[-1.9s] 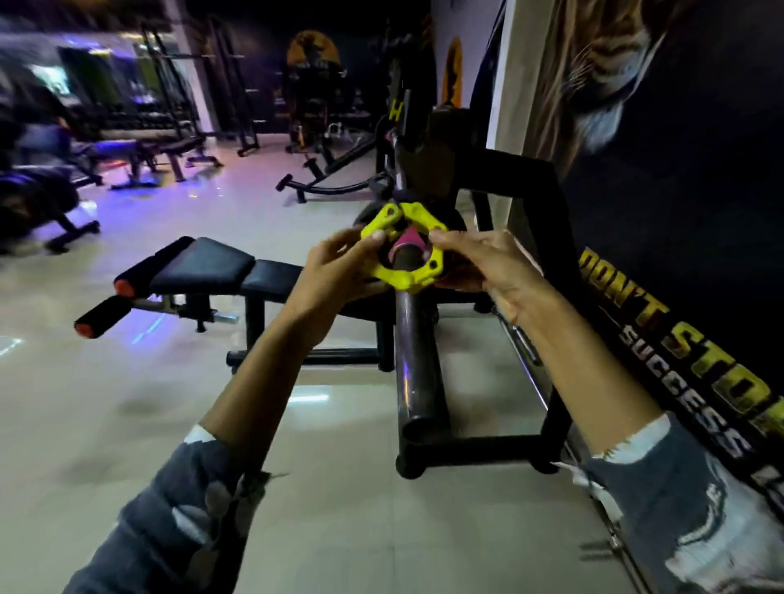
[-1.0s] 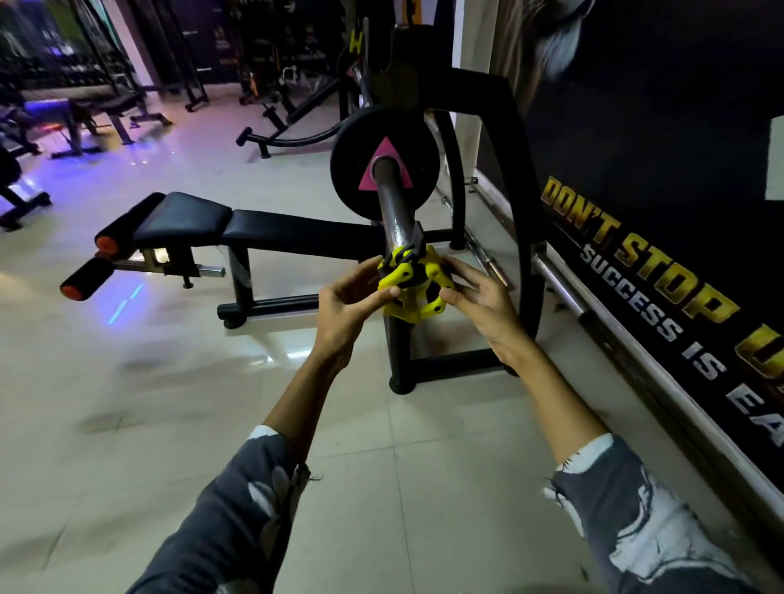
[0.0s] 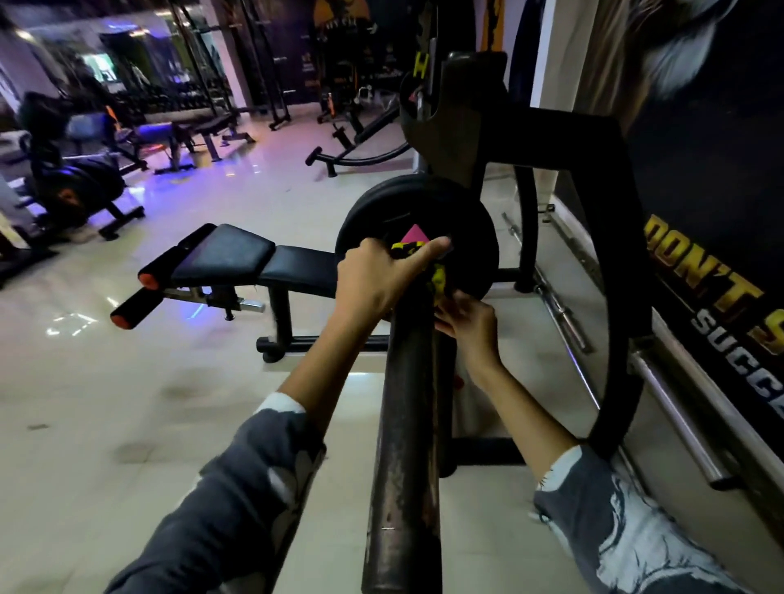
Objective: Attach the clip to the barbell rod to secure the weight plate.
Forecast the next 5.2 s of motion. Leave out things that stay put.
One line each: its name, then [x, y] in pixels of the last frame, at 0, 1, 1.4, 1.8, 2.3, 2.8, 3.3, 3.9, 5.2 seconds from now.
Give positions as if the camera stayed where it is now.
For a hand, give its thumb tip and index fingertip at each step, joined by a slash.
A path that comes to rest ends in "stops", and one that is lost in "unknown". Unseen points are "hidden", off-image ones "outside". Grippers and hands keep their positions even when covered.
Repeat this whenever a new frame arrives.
left hand: [442, 240]/[404, 275] [412, 235]/[389, 258] [403, 239]/[384, 263] [385, 339]/[382, 310] outside/[340, 515] outside outside outside [42, 229]/[45, 228]
right hand: [453, 301]/[439, 296] [430, 275]/[467, 191] [431, 276]/[468, 194] [459, 356]/[492, 306] outside/[496, 505] outside outside outside [52, 229]/[63, 230]

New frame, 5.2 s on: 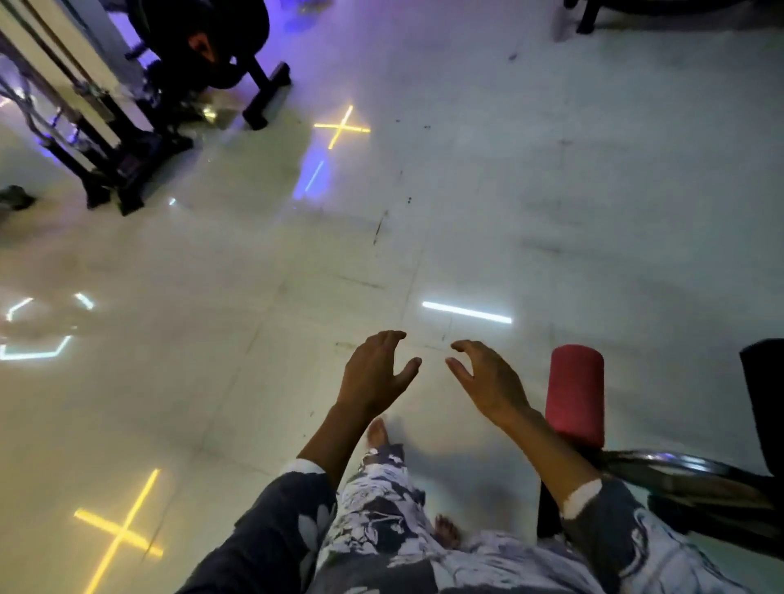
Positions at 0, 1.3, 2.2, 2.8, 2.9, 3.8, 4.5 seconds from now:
left hand: [420, 356]/[404, 330] [767, 69]/[773, 65] outside unknown
right hand: [447, 357]/[453, 342] outside outside unknown

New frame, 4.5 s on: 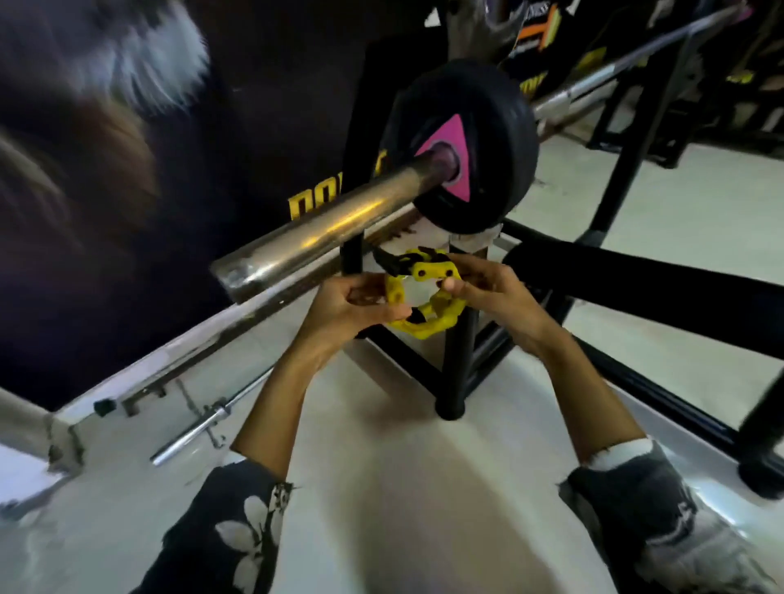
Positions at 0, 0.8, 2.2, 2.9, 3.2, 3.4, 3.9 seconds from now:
yellow barbell collar clip: [421, 294] [205, 383] [363, 193] [417, 159] [416, 155] [421, 159] [423, 160]
left hand: [405, 310]/[402, 286] [183, 407]/[217, 355] [343, 199]/[365, 177] [417, 148]/[428, 53] [417, 150]/[438, 57] [418, 150]/[436, 60] [417, 148]/[432, 60]
right hand: [443, 284]/[433, 256] [223, 398]/[257, 346] [387, 219]/[411, 199] [452, 162]/[443, 182] [444, 112]/[446, 157] [456, 141]/[459, 185] [462, 166]/[452, 189]

